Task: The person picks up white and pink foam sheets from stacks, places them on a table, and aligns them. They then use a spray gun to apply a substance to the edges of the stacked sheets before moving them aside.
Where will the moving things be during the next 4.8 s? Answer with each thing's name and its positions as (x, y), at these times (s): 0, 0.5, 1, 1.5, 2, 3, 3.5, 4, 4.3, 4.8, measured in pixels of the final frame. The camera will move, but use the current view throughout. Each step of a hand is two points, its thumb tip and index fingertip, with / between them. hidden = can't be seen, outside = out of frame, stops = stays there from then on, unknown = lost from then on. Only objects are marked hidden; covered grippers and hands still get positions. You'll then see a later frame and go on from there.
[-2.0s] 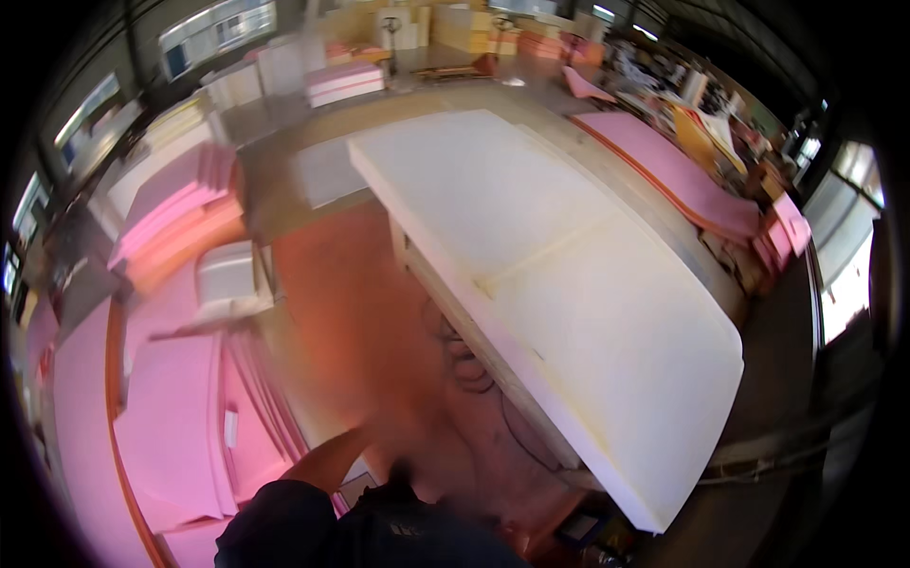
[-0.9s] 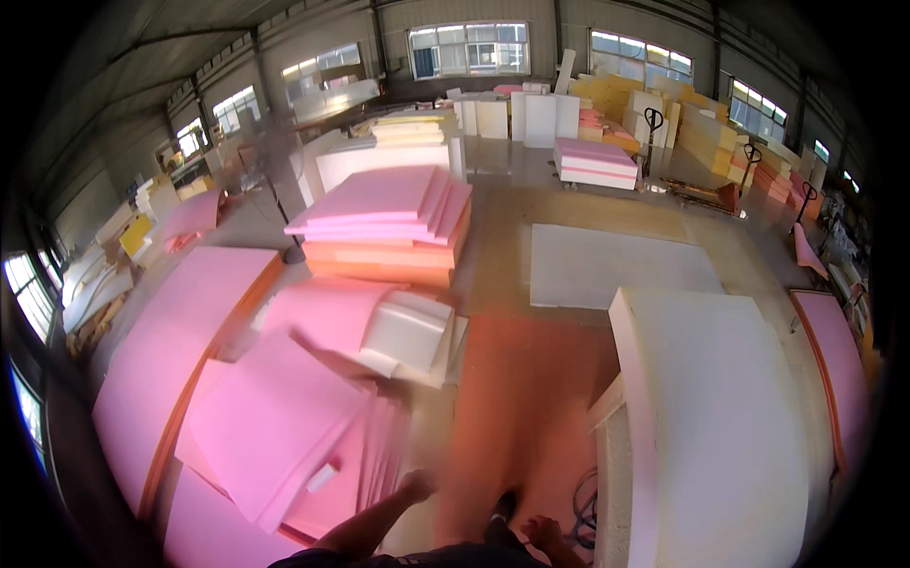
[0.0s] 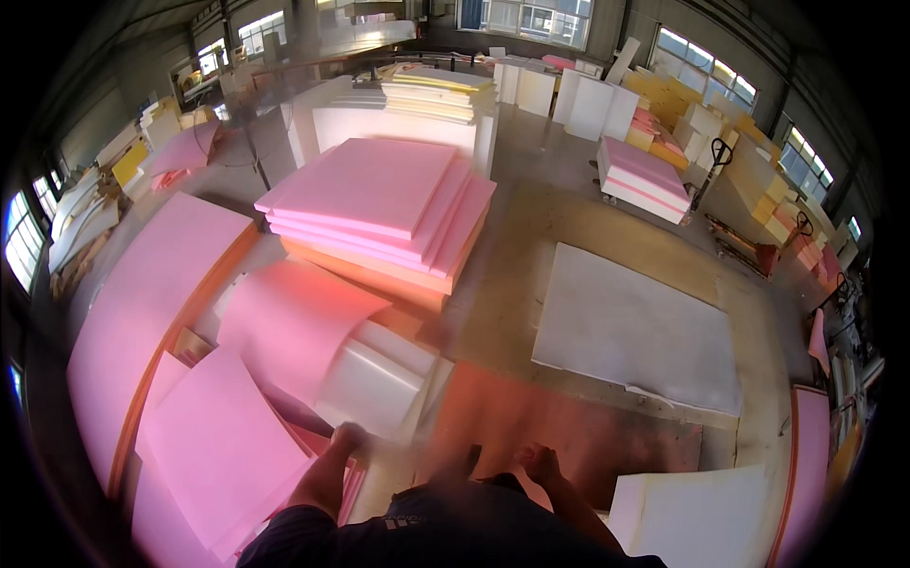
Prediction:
left hand: (364, 436)/(359, 433) (486, 340)/(479, 341) (531, 272)/(528, 271) (536, 202)/(530, 206) (543, 186)/(536, 189) (556, 118)/(553, 122) (567, 113)/(563, 113) (572, 107)/(568, 109) (582, 102)/(579, 103) (616, 101)/(616, 102)
right hand: (516, 455)/(523, 451) (550, 354)/(551, 352) (587, 296)/(590, 301) (584, 226)/(588, 229) (575, 195)/(577, 200) (569, 132)/(571, 133) (577, 122)/(578, 126) (588, 113)/(590, 117) (599, 114)/(601, 118) (620, 115)/(622, 120)

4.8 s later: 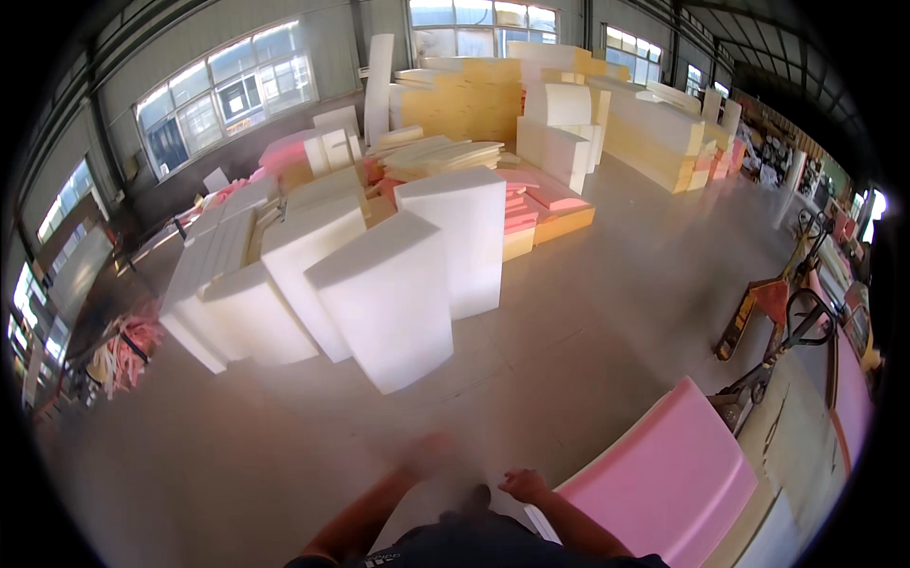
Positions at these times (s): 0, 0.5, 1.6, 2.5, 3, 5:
left hand: (455, 459)/(448, 443) (479, 351)/(471, 343) (519, 186)/(511, 184) (474, 184)/(464, 183) (459, 199)/(444, 199) (463, 203)/(448, 203)
right hand: (497, 489)/(505, 481) (540, 356)/(545, 354) (550, 215)/(551, 216) (479, 198)/(476, 201) (446, 201)/(445, 206) unknown

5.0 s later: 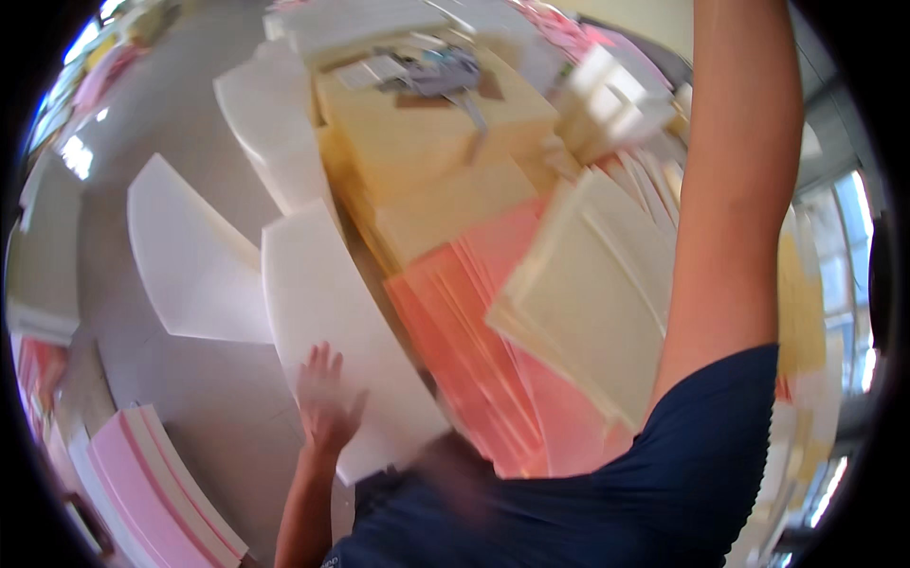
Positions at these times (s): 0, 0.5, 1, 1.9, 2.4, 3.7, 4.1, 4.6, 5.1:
bundle of cream foam sheets: hidden hidden (44, 186) (34, 295) hidden hidden hidden hidden hidden
left hand: (363, 397)/(342, 360) (194, 489)/(165, 474) (144, 485)/(126, 483) (67, 384)/(72, 373) (36, 384)/(38, 378) unknown

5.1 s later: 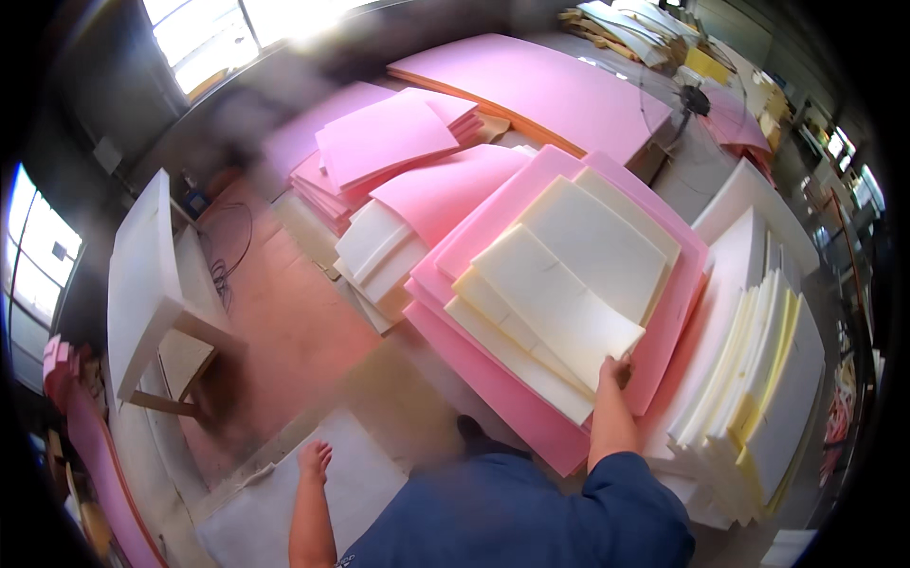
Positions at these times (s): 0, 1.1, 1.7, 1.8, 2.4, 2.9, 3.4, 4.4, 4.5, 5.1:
narrow cream foam sheet: (555, 305) (173, 323) (147, 258) (147, 252) (145, 261) (157, 275) (160, 276) stops
left hand: (324, 433)/(327, 432) (183, 348)/(186, 332) (125, 357)/(120, 364) (117, 344)/(111, 350) (113, 295)/(114, 293) (124, 305)/(124, 306) (127, 306)/(129, 306) stops
right hand: (617, 355)/(635, 352) (184, 279)/(174, 266) (179, 200)/(177, 195) (178, 200)/(177, 194) (189, 224)/(194, 220) (193, 242)/(195, 244) stops

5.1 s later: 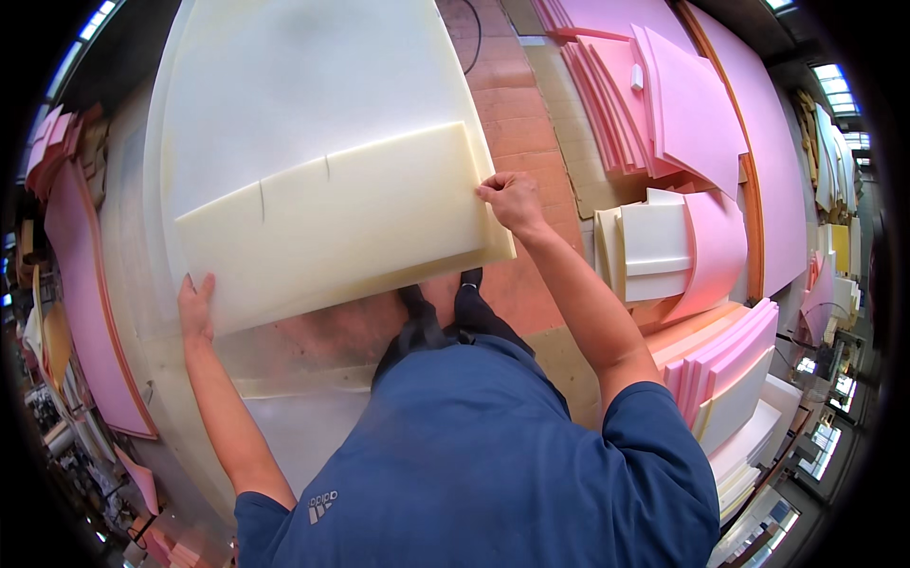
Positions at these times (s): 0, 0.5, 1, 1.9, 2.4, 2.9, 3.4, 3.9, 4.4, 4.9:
narrow cream foam sheet: (338, 230) (340, 229) (337, 226) (317, 234) (318, 233) (325, 228) (361, 218) (388, 219) stops
left hand: (210, 273)/(206, 263) (214, 270)/(210, 260) (216, 266)/(213, 257) (232, 263)/(225, 259) (235, 264)/(233, 269) (238, 260)/(237, 266) (310, 227)/(273, 210) (476, 168)/(444, 134) (654, 184)/(648, 157) (715, 267)/(714, 253)
right hand: (480, 190)/(483, 191) (478, 190)/(482, 191) (479, 190)/(482, 193) (490, 191)/(495, 192) (492, 188)/(498, 190) (496, 192)/(500, 196) (522, 227)/(524, 231) (624, 274)/(621, 275) (681, 331)/(680, 334) (702, 378)/(695, 388)

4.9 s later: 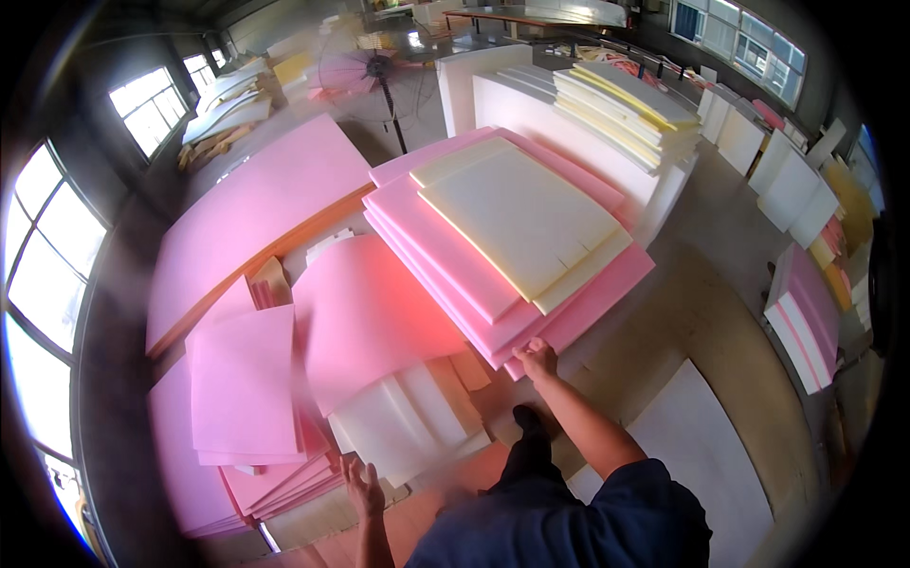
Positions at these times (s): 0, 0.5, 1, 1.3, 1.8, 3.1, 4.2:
wide cream foam sheet: (519, 220) (525, 213) (443, 209) (214, 408) outside hidden hidden
left hand: (374, 465)/(359, 460) (440, 439)/(415, 444) (449, 357)/(385, 348) (343, 426)/(289, 420) (218, 546)/(212, 536) unknown
right hand: (518, 351)/(535, 342) (550, 265)/(548, 273) (439, 256)/(421, 260) (344, 423)/(317, 440) (293, 498)/(294, 493) unknown

